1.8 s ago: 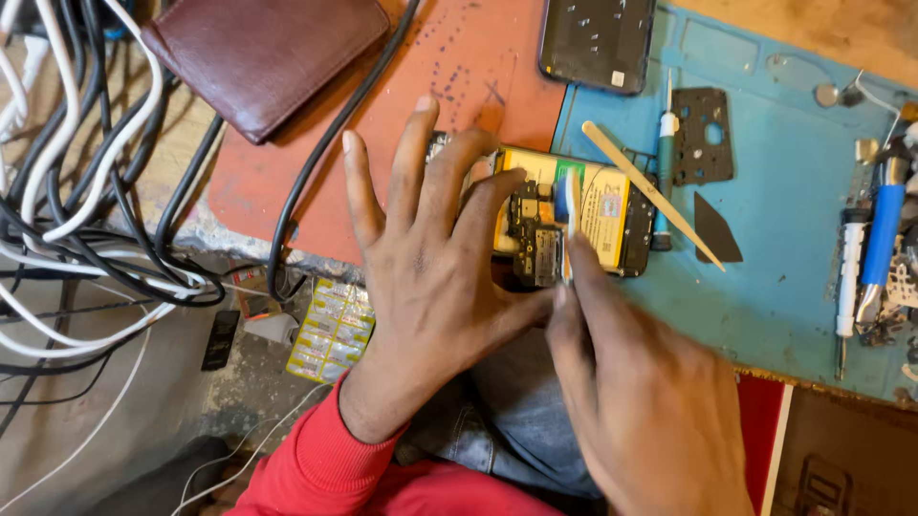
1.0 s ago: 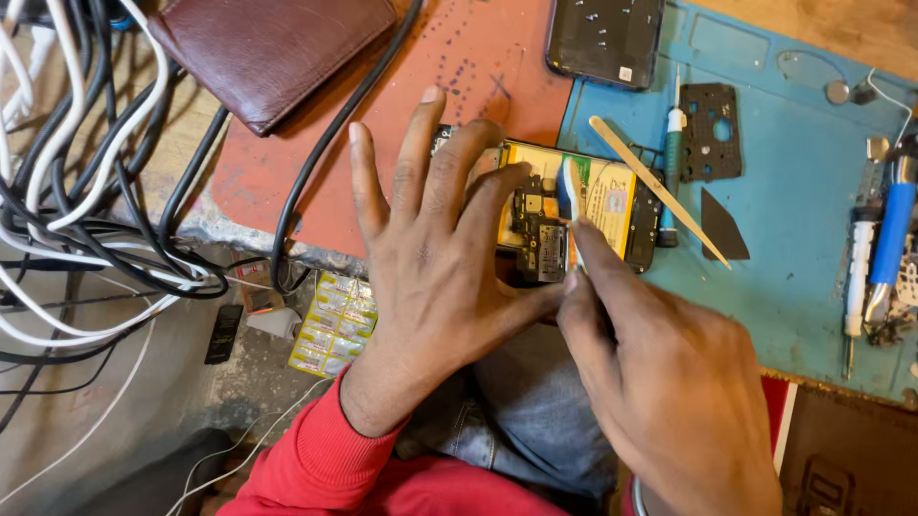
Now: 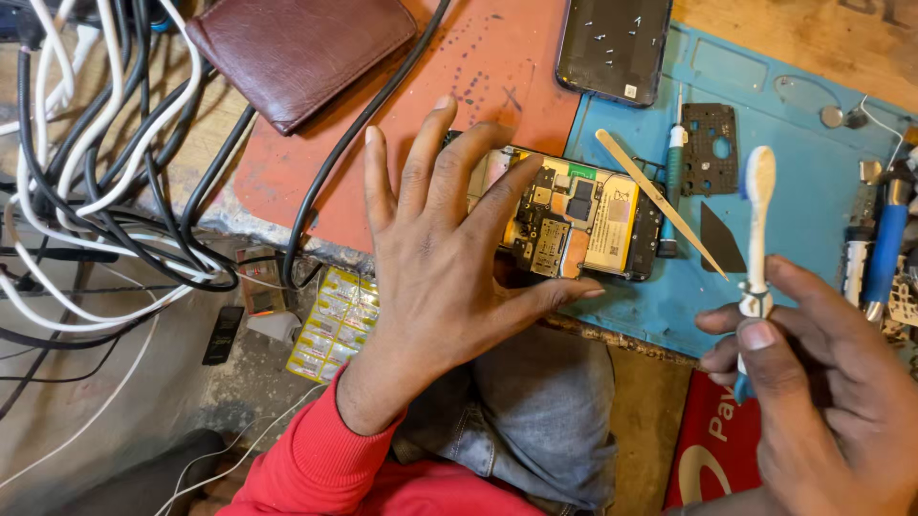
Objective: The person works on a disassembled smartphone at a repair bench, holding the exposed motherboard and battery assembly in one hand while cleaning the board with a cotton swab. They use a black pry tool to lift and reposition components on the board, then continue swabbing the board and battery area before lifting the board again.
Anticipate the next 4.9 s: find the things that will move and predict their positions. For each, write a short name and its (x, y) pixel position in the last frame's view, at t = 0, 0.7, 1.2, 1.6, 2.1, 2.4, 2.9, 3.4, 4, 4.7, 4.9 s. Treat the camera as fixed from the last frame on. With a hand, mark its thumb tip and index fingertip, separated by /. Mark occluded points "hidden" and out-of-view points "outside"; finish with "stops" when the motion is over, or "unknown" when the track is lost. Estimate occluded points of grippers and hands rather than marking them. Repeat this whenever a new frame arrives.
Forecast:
white toothbrush with blue bristles: (756, 280) (578, 274) (607, 254) (614, 216) (565, 216) (595, 219) (667, 265) (599, 255) (565, 237) (627, 236) (592, 224)
left hand: (596, 287)/(532, 163) (571, 310)/(517, 222) (576, 306)/(523, 220) (570, 304)/(520, 220) (565, 302)/(515, 218) (567, 303)/(519, 220) (478, 241)/(463, 170) (531, 205)/(553, 90) (524, 204)/(542, 56) (530, 210)/(552, 44) (526, 204)/(551, 38)
right hand: (759, 340)/(774, 277) (600, 340)/(605, 285) (645, 290)/(636, 242) (634, 226)/(617, 180) (589, 247)/(563, 200) (617, 237)/(593, 192) (688, 289)/(698, 266) (629, 281)/(624, 257) (579, 262)/(571, 235) (631, 261)/(634, 227) (613, 252)/(622, 227)

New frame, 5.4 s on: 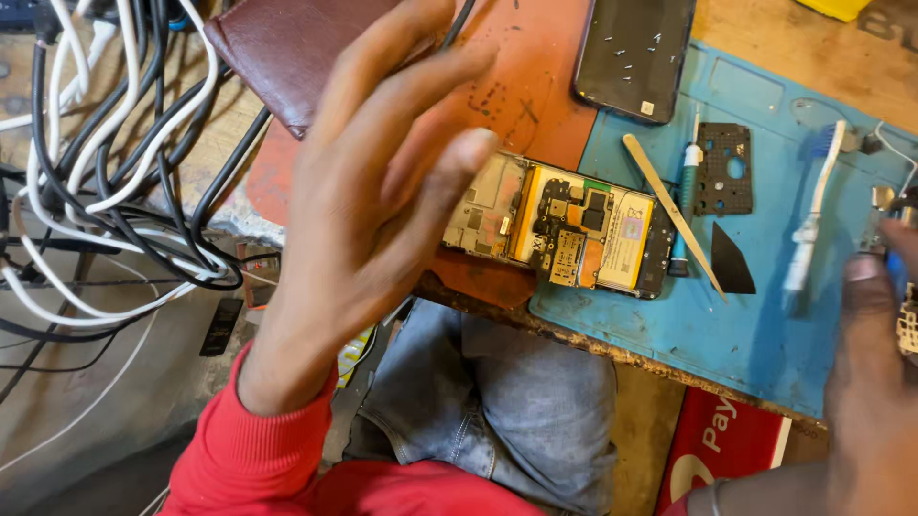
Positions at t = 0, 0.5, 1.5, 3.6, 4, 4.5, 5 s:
smartphone motherboard: (571, 231) (583, 231) (617, 273) hidden (657, 305) (650, 291) (572, 243)
left hand: (484, 156)/(459, 84) (464, 255)/(463, 256) (550, 274)/(572, 260) (614, 360)/(608, 314) (611, 336)/(597, 266) (602, 324)/(599, 269) (578, 315)/(558, 222)
right hand: (842, 266)/(876, 238) (555, 292)/(662, 160) (547, 335)/(767, 280) unknown

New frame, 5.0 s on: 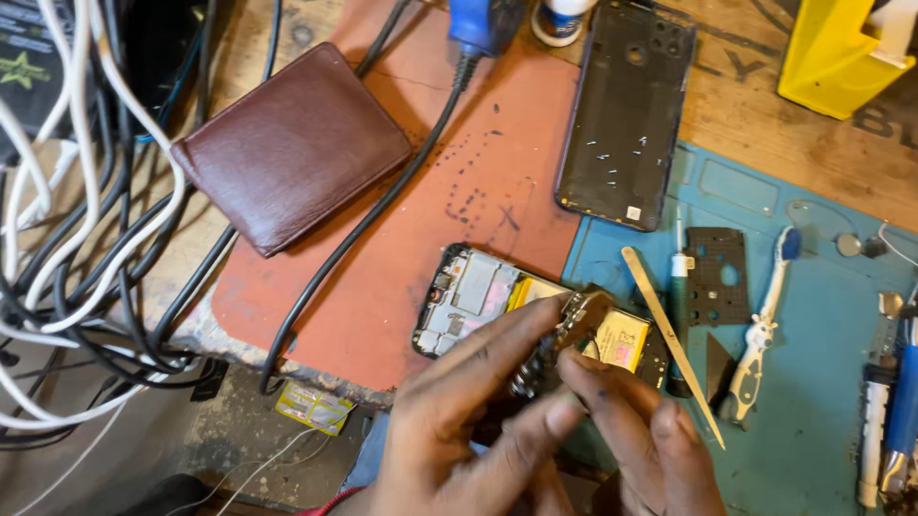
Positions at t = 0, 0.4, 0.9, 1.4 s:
smartphone motherboard: (559, 341) (583, 338) (579, 329) (494, 277)
left hand: (566, 420)/(546, 310) (552, 382)/(543, 267) (533, 395)/(500, 263) (471, 328)/(446, 244)
right hand: (610, 417)/(644, 368) (695, 372)/(750, 321) (643, 345)/(705, 287) (736, 292)/(790, 238)

